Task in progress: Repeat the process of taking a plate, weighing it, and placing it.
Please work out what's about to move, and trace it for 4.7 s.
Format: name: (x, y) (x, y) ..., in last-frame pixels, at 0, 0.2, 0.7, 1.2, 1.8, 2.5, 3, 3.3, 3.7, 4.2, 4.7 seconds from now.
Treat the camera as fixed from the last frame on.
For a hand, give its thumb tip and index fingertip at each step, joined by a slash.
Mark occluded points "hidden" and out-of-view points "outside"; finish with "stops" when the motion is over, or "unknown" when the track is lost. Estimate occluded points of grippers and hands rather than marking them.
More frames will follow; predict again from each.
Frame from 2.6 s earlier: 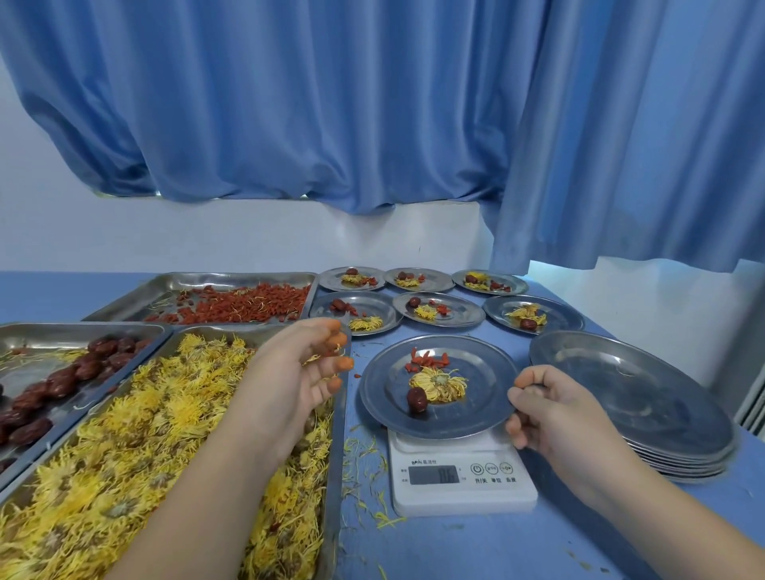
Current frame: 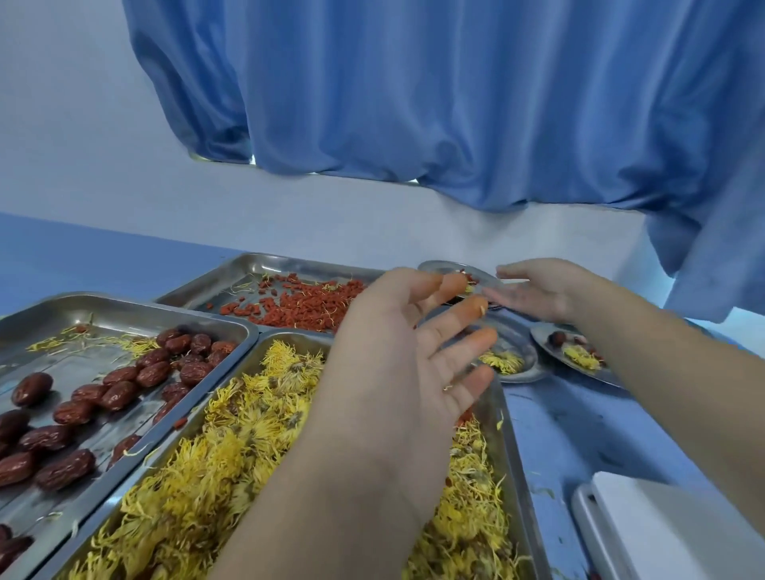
round steel plate: outside outside outside outside outside outside outside outside (749, 564) (719, 534) (719, 534)
left hand: (439, 269)/(480, 266) (540, 257)/(583, 255) (748, 421)/outside (618, 501)/(645, 495) (606, 511)/(635, 508) (595, 513)/(629, 516) (577, 504)/(616, 506) (566, 492)/(600, 494) (591, 504)/(625, 506) stops
right hand: (492, 275)/(483, 278) (581, 274)/(571, 275) outside outside outside outside outside outside outside outside outside

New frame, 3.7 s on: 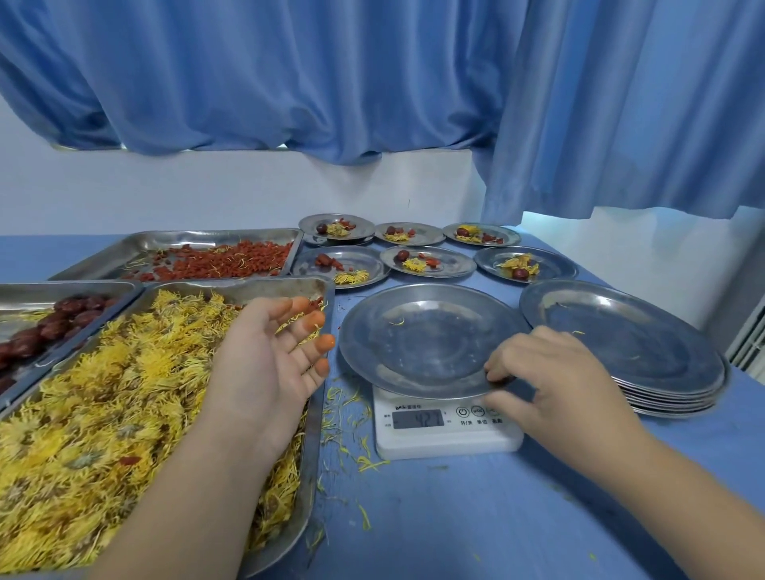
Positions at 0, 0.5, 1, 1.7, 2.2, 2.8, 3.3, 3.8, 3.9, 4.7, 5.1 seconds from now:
yellow dried chrysanthemum flower: hidden hidden hidden hidden hidden hidden hidden (201, 328) (213, 319) (374, 288) (425, 343)
left hand: (293, 301)/(311, 300) (293, 301)/(313, 302) (295, 305)/(315, 303) (300, 305)/(318, 302) (309, 305)/(327, 305) (384, 344)/(393, 343) (258, 314)/(271, 319) (203, 353)/(211, 342) (204, 329)/(210, 331) (364, 286)/(371, 297) (431, 332)/(423, 325)
right hand: (481, 403)/(499, 389) (474, 394)/(480, 383) (482, 425)/(493, 417) (483, 443)/(493, 408) (475, 421)/(498, 418) (431, 363)/(479, 401) (467, 372)/(518, 407) (447, 392)/(507, 422) (449, 388)/(509, 420) (459, 375)/(512, 414) (462, 374)/(518, 411)

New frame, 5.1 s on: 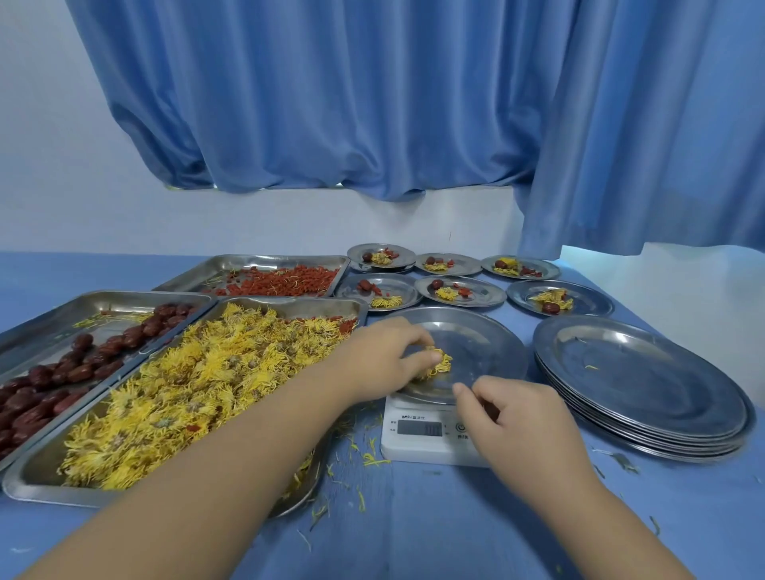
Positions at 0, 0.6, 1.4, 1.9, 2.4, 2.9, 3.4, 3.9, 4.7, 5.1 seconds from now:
dried red date: hidden hidden hidden (206, 307) (392, 338) (400, 355) stops
left hand: (439, 352)/(435, 346) (220, 323)/(226, 318) (109, 369)/(121, 355) (197, 310)/(207, 296) (390, 333)/(402, 316) (363, 320)/(380, 313) (277, 276)/(286, 268) (273, 273)/(274, 280) (272, 294)/(276, 296) (309, 289)/(291, 299)
right hand: (455, 389)/(500, 426) (359, 370)/(390, 412) (336, 419)/(371, 450) (367, 381)/(391, 423) (488, 331)/(473, 352) (457, 328)/(443, 352) (401, 255)/(395, 269) (416, 268)/(411, 278) (420, 256)/(416, 270) (419, 259)/(415, 274)

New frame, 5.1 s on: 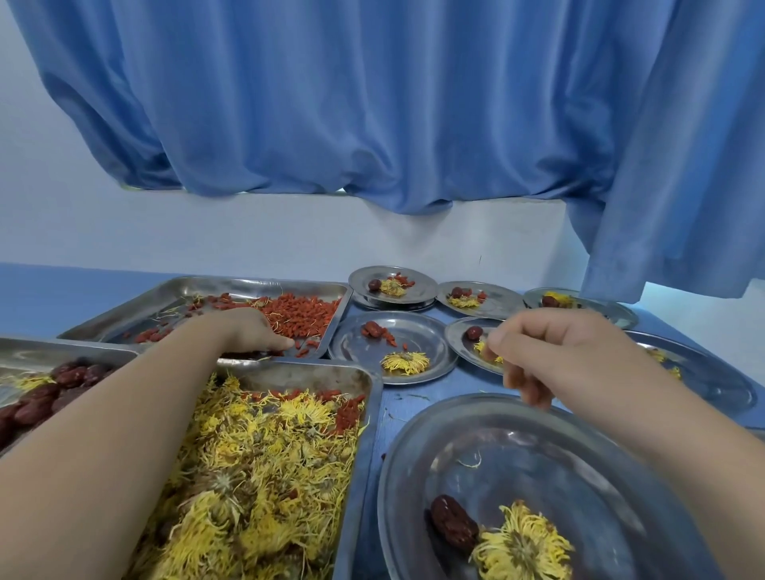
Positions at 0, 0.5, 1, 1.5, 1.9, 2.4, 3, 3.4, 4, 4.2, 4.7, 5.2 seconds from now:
round steel plate: (540, 505) (540, 505) (540, 505) (540, 505) (540, 505) (540, 505) (540, 505) (540, 505) (540, 505) (540, 505) (540, 505) (542, 534)
pinch of red goji berries: hidden hidden hidden (285, 314) (290, 316) (433, 362) (487, 427) (476, 465) stops
left hand: (294, 337)/(269, 347) (264, 351)/(256, 352) (275, 337)/(280, 345) (288, 325)/(292, 316) (287, 322)/(297, 314) (441, 366)/(456, 352) (517, 428)/(538, 409) (534, 400)/(535, 418) (506, 409)/(515, 412) (494, 427)/(501, 406) (408, 464)/(448, 451) (370, 479)/(395, 469)
right hand: (489, 331)/(482, 358) (490, 343)/(496, 370) (509, 334)/(507, 359) (517, 330)/(509, 349) (522, 315)/(519, 342) (565, 291)/(564, 321) (608, 305)/(603, 334) (631, 374)/(619, 386) outside outside outside outside

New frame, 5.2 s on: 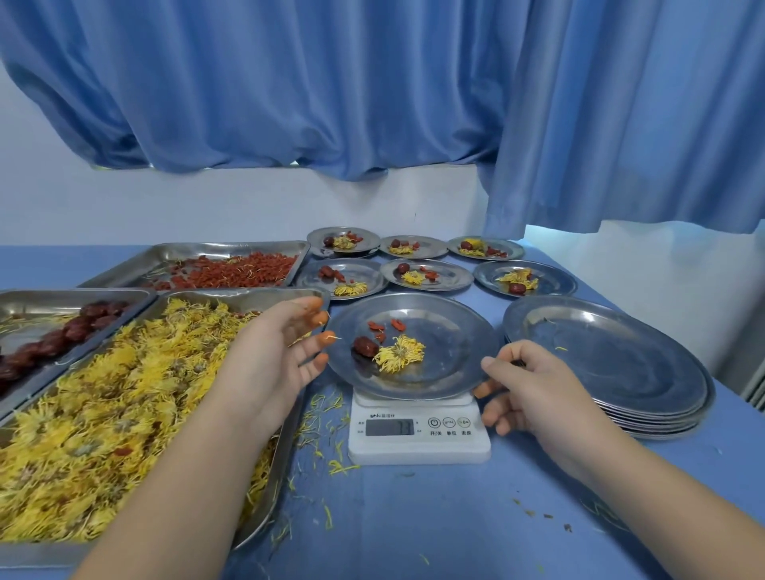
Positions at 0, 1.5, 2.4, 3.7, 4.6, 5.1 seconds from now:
round steel plate: (412, 346) (339, 250) (322, 269) (329, 272) stops
round steel plate: (604, 355) (604, 355) (604, 355) (604, 355) (548, 318) (424, 350)
yellow dried chrysanthemum flower: (399, 353) (330, 256) (314, 273) stops
dried red date: (366, 347) (311, 251) (300, 268) stops
pinch of red goji berries: (385, 328) (322, 247) (316, 264) (327, 268) stops
left hand: (310, 303)/(323, 299) (247, 293)/(260, 289) (250, 295)/(263, 288) (337, 331)/(354, 341) (334, 331)/(349, 335) (310, 317)/(323, 311)
right hand: (483, 360)/(493, 368) (375, 265)/(377, 255) (354, 280)/(357, 281) (564, 377)/(557, 374) (555, 322)/(554, 334) (467, 369)/(474, 387)

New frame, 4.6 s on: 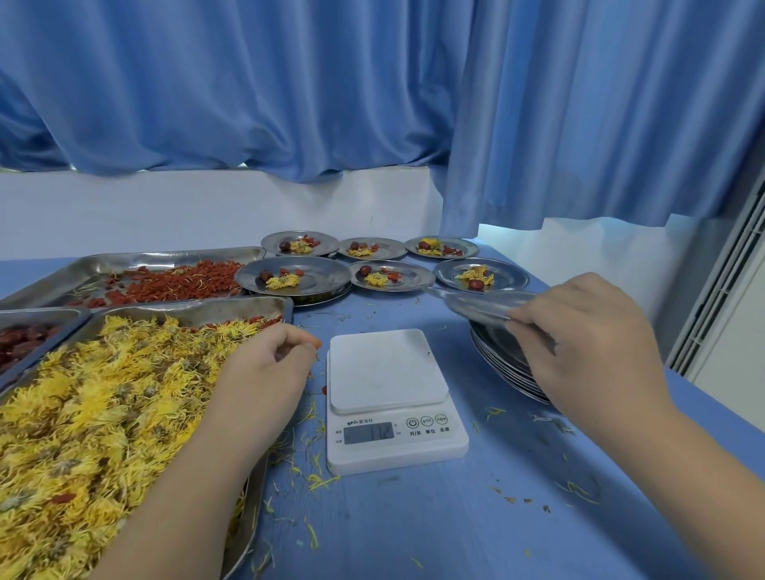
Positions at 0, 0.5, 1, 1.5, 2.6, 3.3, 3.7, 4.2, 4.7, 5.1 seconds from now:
round steel plate: (508, 311) (396, 351) (383, 355) stops
left hand: (304, 339)/(320, 342) (277, 326)/(291, 319) (280, 328)/(293, 320) (284, 333)/(299, 326) (286, 331)/(301, 324) (298, 335)/(312, 328) (325, 345)/(341, 332) (297, 345)/(310, 319) (94, 310)/(114, 301) (164, 318)/(189, 308)
right hand: (521, 315)/(521, 326) (443, 366)/(451, 384) (406, 395)/(427, 408) (416, 416)/(447, 418) (436, 454)/(439, 417) (430, 427)/(462, 436) (403, 396)/(452, 426) (366, 412)/(424, 439) (352, 423)/(412, 444) (354, 425)/(415, 442)

